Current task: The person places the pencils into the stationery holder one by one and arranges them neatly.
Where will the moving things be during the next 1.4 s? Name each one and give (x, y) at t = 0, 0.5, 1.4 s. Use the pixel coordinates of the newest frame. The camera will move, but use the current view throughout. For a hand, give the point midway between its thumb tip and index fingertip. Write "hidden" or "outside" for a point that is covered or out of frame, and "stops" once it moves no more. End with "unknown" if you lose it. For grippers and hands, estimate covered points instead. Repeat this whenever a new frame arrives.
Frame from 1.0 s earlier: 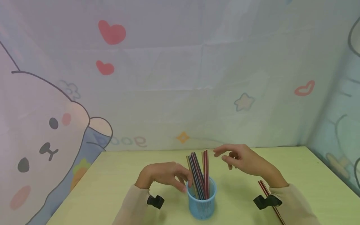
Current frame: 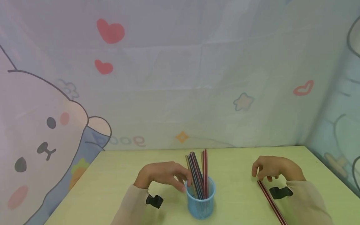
red striped pencil: (271, 204) (271, 204) (247, 208)
right hand: (250, 173) (249, 179) (230, 184)

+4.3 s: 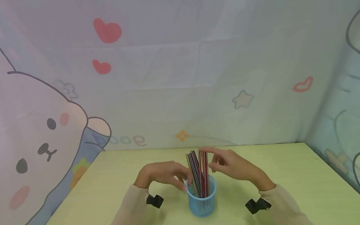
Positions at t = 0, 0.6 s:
right hand: (202, 154) (227, 151)

